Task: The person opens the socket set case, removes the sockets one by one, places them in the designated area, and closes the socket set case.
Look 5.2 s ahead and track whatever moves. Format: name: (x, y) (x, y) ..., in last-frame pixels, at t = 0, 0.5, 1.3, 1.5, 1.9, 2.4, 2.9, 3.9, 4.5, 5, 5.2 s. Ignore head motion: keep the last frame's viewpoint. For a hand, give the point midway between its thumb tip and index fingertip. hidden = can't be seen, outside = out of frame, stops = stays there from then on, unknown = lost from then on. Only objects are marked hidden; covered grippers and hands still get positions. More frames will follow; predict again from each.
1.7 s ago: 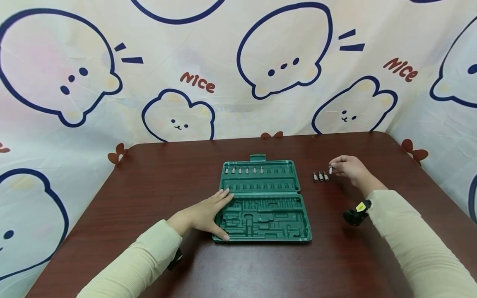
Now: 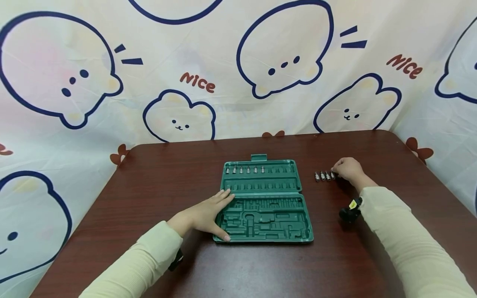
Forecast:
small silver socket: (263, 170) (263, 170) (263, 170) (263, 170) (263, 170) (263, 170) (263, 170) (265, 166) (296, 163) (321, 165) (330, 167)
right hand: (328, 169) (317, 160) (279, 158) (268, 159) (260, 162) (258, 167) (257, 163) (259, 160) (290, 156) (316, 158) (325, 161)

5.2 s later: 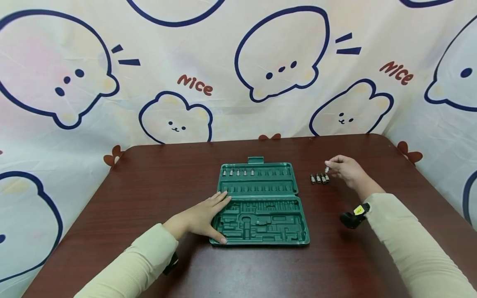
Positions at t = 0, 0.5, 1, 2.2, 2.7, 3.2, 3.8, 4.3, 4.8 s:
small silver socket: (326, 170) (335, 177) (333, 177) hidden (333, 177) stops
small silver socket: (253, 173) (253, 173) (253, 173) (253, 173) (253, 173) (253, 173) (252, 173) (252, 172) (259, 161)
right hand: (321, 163) (328, 171) (326, 173) (297, 160) (265, 163) (250, 167) (247, 166) (246, 167) (255, 155)

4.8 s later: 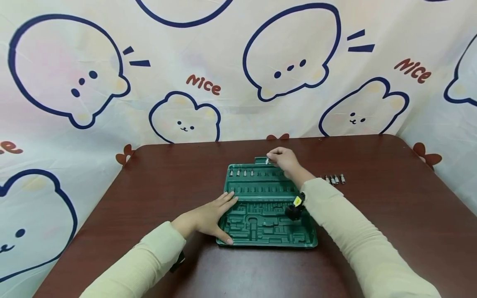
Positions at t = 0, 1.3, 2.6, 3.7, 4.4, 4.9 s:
small silver socket: (267, 161) (352, 176) (349, 179) stops
right hand: (263, 155) (345, 168) (344, 171) (264, 162) (247, 171) (246, 168)

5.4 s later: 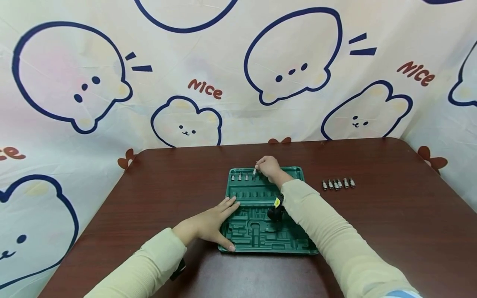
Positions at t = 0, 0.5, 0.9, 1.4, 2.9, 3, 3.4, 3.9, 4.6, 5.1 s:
small silver socket: (255, 172) (271, 167) (302, 167) (346, 175) (356, 182) stops
right hand: (251, 166) (268, 160) (300, 161) (342, 167) (353, 175) unknown

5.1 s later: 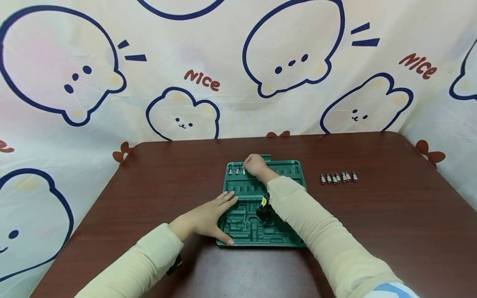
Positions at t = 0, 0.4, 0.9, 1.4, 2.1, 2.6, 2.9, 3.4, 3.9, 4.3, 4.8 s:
small silver socket: (244, 171) (244, 170) (254, 158) (292, 159) (356, 166) (364, 176) stops
right hand: (239, 168) (240, 162) (251, 152) (289, 153) (351, 159) (359, 167) (357, 171) (356, 172) (352, 160) (315, 154) (267, 159)

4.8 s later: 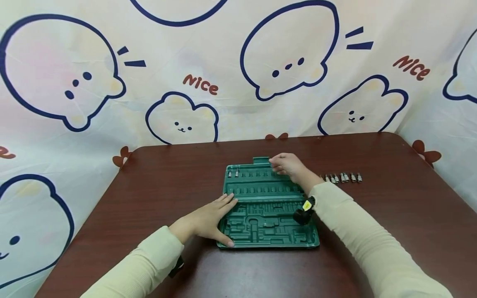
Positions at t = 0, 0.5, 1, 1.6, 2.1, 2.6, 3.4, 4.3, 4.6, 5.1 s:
small silver socket: (237, 174) (237, 174) (237, 174) (236, 174) (237, 165) (256, 165) (327, 166) (368, 176) stops
right hand: (265, 161) (239, 163) (236, 170) (230, 168) (232, 160) (252, 157) (322, 159) (362, 168) (361, 170) (359, 173)

